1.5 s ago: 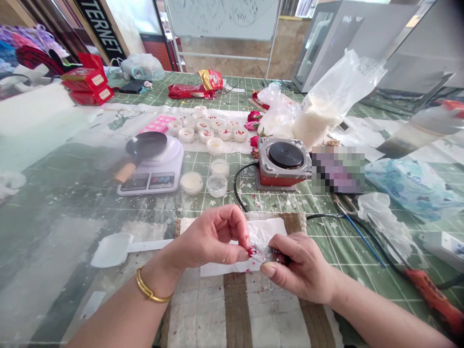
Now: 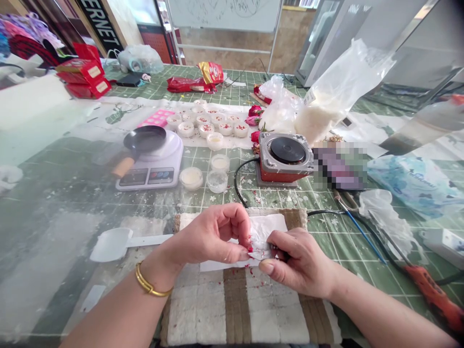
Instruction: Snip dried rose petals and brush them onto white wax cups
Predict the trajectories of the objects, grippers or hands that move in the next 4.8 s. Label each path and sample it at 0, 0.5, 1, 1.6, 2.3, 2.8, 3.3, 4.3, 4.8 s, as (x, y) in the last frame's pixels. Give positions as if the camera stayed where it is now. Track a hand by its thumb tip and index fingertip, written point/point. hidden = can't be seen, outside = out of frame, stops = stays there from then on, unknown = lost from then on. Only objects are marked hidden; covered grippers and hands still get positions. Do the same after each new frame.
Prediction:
left hand: (252, 261)/(244, 239) (250, 261)/(244, 238) (250, 261)/(243, 239) (247, 256)/(241, 233) (248, 250)/(239, 231) (247, 251)/(240, 232) (250, 252)/(242, 233) (249, 250)/(241, 232) (249, 247)/(241, 230)

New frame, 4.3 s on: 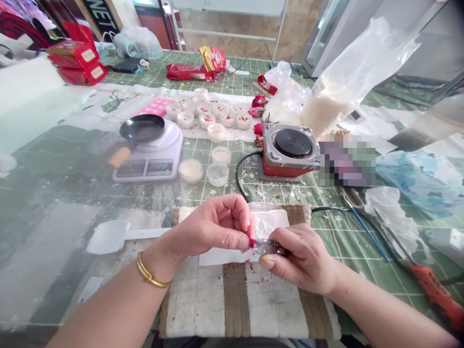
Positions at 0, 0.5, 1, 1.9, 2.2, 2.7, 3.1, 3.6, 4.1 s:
metal thread snips: (272, 247) (272, 246) (272, 244) (271, 245) (274, 244) (271, 245) (271, 245) (269, 233) (279, 233)
dried red rose petal: (252, 243) (251, 243) (252, 240) (251, 240) (251, 240) (252, 241) (252, 241) (247, 229) (251, 237)
left hand: (251, 247)/(243, 228) (251, 244)/(243, 226) (250, 244)/(242, 226) (250, 245)/(241, 226) (251, 243)/(242, 226) (252, 245)/(242, 227) (252, 243)/(242, 226) (241, 223)/(245, 224) (251, 230)/(254, 233)
right hand: (262, 261)/(284, 260) (260, 259)/(284, 257) (262, 256)/(287, 259) (261, 255)/(285, 259) (261, 260)/(284, 257) (262, 257)/(286, 260) (262, 255)/(288, 261) (265, 242)/(286, 243) (274, 242)/(295, 240)

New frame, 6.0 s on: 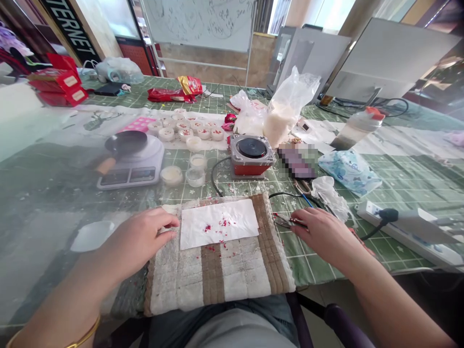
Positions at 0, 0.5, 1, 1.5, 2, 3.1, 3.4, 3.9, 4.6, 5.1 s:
metal thread snips: (291, 223) (304, 227) stops
white paper sheet: (219, 223) (219, 223) (219, 223) (219, 223) (214, 224) (214, 224) (211, 223) (163, 160) (162, 161) (178, 162)
left hand: (176, 228)/(179, 229) (190, 260)/(194, 267) (187, 257)/(189, 263) (188, 256)/(188, 264) (178, 221)/(185, 211) (185, 212)/(181, 218) (182, 222)/(180, 218) (132, 163)/(121, 160) (140, 175)/(144, 168) (136, 174)/(136, 172)
right hand: (294, 226)/(293, 224) (233, 251)/(237, 255) (222, 246)/(225, 252) (212, 245)/(215, 251) (234, 213)/(230, 217) (245, 209)/(242, 198) (240, 216)/(234, 203) (193, 156)/(192, 139) (187, 163)/(182, 158) (211, 158)/(211, 149)

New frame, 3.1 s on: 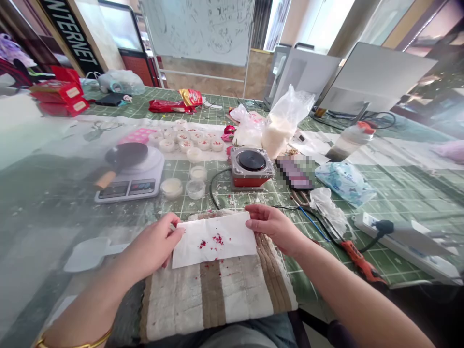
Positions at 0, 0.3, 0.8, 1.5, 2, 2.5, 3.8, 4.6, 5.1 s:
white paper sheet: (215, 239) (211, 239) (166, 176) (164, 175) (180, 178) (239, 267) (295, 262) (264, 261) (216, 235)
left hand: (186, 228)/(181, 233) (182, 238)/(181, 234) (135, 181)/(124, 178) (141, 190)/(145, 183) (138, 192)/(138, 189) (167, 248)/(176, 237) (215, 235)/(217, 240) (174, 186)/(171, 187) (180, 194)/(176, 175)
right hand: (246, 224)/(243, 212) (241, 231)/(234, 217) (195, 172)/(194, 154) (188, 178)/(184, 173) (213, 176)/(213, 166) (272, 252)/(263, 234) (315, 240)/(316, 216) (295, 228)/(297, 210) (259, 242)/(253, 225)

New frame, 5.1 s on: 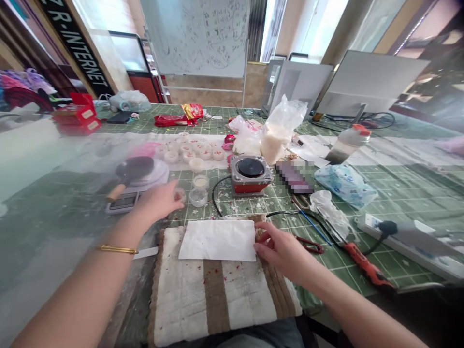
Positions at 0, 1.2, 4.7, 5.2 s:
white paper sheet: (218, 240) (235, 241) stops
small white wax cup: (179, 196) (227, 217) (233, 226) (233, 225)
thin blue paintbrush: (312, 223) hidden (270, 202) (269, 205)
left hand: (184, 202)/(180, 185) (231, 230)/(221, 187) (232, 245)/(227, 196) (232, 245)/(228, 196)

